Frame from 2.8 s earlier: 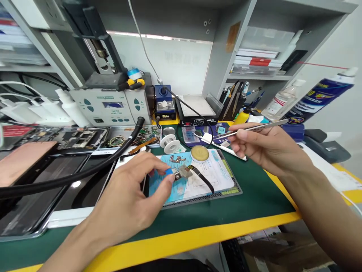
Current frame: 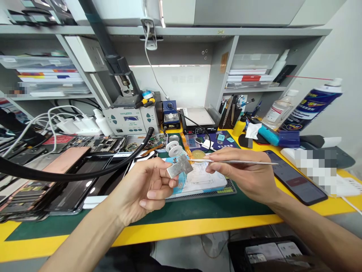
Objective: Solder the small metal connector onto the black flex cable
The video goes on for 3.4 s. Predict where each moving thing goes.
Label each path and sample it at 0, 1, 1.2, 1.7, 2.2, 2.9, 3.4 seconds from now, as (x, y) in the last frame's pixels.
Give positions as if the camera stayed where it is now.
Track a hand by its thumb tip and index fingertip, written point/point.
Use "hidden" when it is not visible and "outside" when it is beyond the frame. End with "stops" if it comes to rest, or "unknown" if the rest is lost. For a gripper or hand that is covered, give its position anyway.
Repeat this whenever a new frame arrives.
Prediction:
metal tweezers: (235, 162) (240, 160) (242, 162) (258, 150) (261, 140) (246, 151) (235, 159)
black flex cable with small board and blue tab: (189, 156) (194, 152) (194, 152) (187, 150) (192, 169) (193, 173) (193, 173)
left hand: (171, 166)/(173, 178) (176, 163)/(183, 177) (177, 164)/(183, 178) (168, 160)/(165, 174) (177, 178)/(174, 176) (164, 176)/(167, 171) (173, 167)/(171, 166)
right hand: (209, 165)/(209, 163) (213, 162)/(213, 156) (214, 162)/(214, 155) (234, 149)/(234, 142) (238, 139)/(239, 134) (224, 151)/(222, 146) (211, 162)/(210, 162)

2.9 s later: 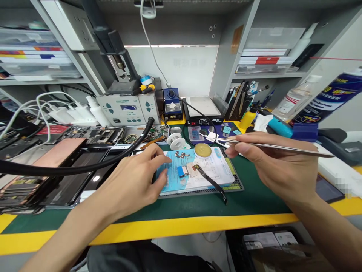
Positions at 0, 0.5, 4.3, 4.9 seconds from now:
metal tweezers: (267, 147) (251, 156) (270, 151) (262, 149)
left hand: (166, 171)/(168, 165) (175, 162)/(173, 160) (117, 242)/(115, 250) (158, 164)/(155, 168)
right hand: (237, 146)/(236, 140) (220, 158)/(220, 158) (233, 146)/(232, 141) (230, 146)/(226, 143)

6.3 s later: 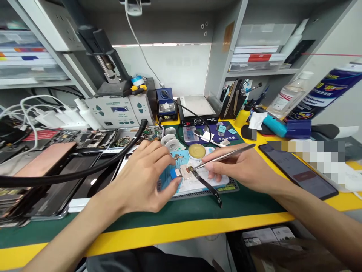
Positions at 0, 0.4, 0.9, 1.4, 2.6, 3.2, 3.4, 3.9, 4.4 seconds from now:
metal tweezers: (225, 156) (225, 163) (222, 164) (221, 166) (223, 181) (225, 192) (225, 196) (224, 178) (223, 174)
black flex cable with small board and blue tab: (192, 170) (189, 169) (189, 169) (188, 169) (186, 167) stops
left hand: (178, 177)/(174, 169) (175, 177)/(176, 173) (175, 176)/(175, 175) stops
right hand: (206, 164)/(201, 163) (204, 171)/(198, 171) (203, 173)/(195, 170) (203, 172)/(195, 174) (206, 177)/(192, 176) (208, 183)/(197, 182) (209, 184)/(196, 183) (206, 173)/(197, 173) (203, 174)/(195, 172)

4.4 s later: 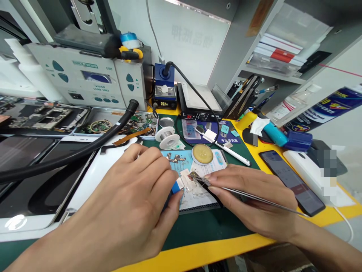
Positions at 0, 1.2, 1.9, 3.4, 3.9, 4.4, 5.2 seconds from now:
metal tweezers: (250, 196) (263, 182) (286, 170) (265, 175) (283, 163) (284, 162) (273, 158)
black flex cable with small board and blue tab: (195, 177) (190, 172) (188, 160) (193, 169) stops
left hand: (179, 187)/(176, 187) (169, 184)/(171, 180) (165, 173)/(167, 169) (189, 182)/(196, 184) (166, 135)/(166, 153) (160, 139)/(155, 158) (157, 135)/(150, 159)
right hand: (215, 187)/(209, 188) (226, 174)/(223, 177) (243, 160)/(242, 161) (238, 179)/(234, 171) (257, 165)/(248, 159) (257, 164)/(245, 157) (246, 158)/(238, 151)

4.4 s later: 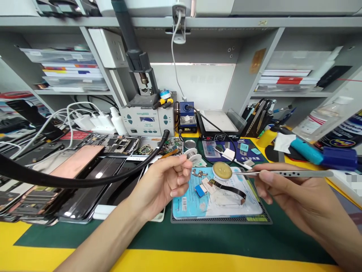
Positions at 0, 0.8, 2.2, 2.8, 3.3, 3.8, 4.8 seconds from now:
metal tweezers: (283, 174) (280, 172) hidden hidden (306, 177) (286, 195) (274, 193)
left hand: (191, 158)/(188, 169) (190, 156)/(185, 170) outside outside unknown

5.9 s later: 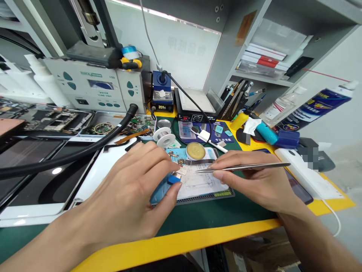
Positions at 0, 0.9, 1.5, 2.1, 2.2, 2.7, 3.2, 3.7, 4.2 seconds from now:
metal tweezers: (243, 168) (241, 174) (240, 174) (243, 173) (243, 173) (243, 174) (242, 174) (243, 175) (242, 165)
left hand: (172, 181)/(177, 176) (176, 184)/(178, 182) (176, 184)/(177, 183) (176, 184)/(177, 182) (176, 184)/(177, 182) (175, 184)/(177, 183) (175, 184)/(177, 183) (176, 184)/(178, 181) (184, 178)/(185, 174)
right hand: (214, 173)/(213, 172) (213, 177)/(208, 178) (213, 178)/(210, 179) (216, 177)/(213, 179) (216, 176)/(212, 178) (215, 176)/(210, 179) (215, 178)/(211, 180) (216, 178)/(211, 182) (216, 173)/(214, 171)

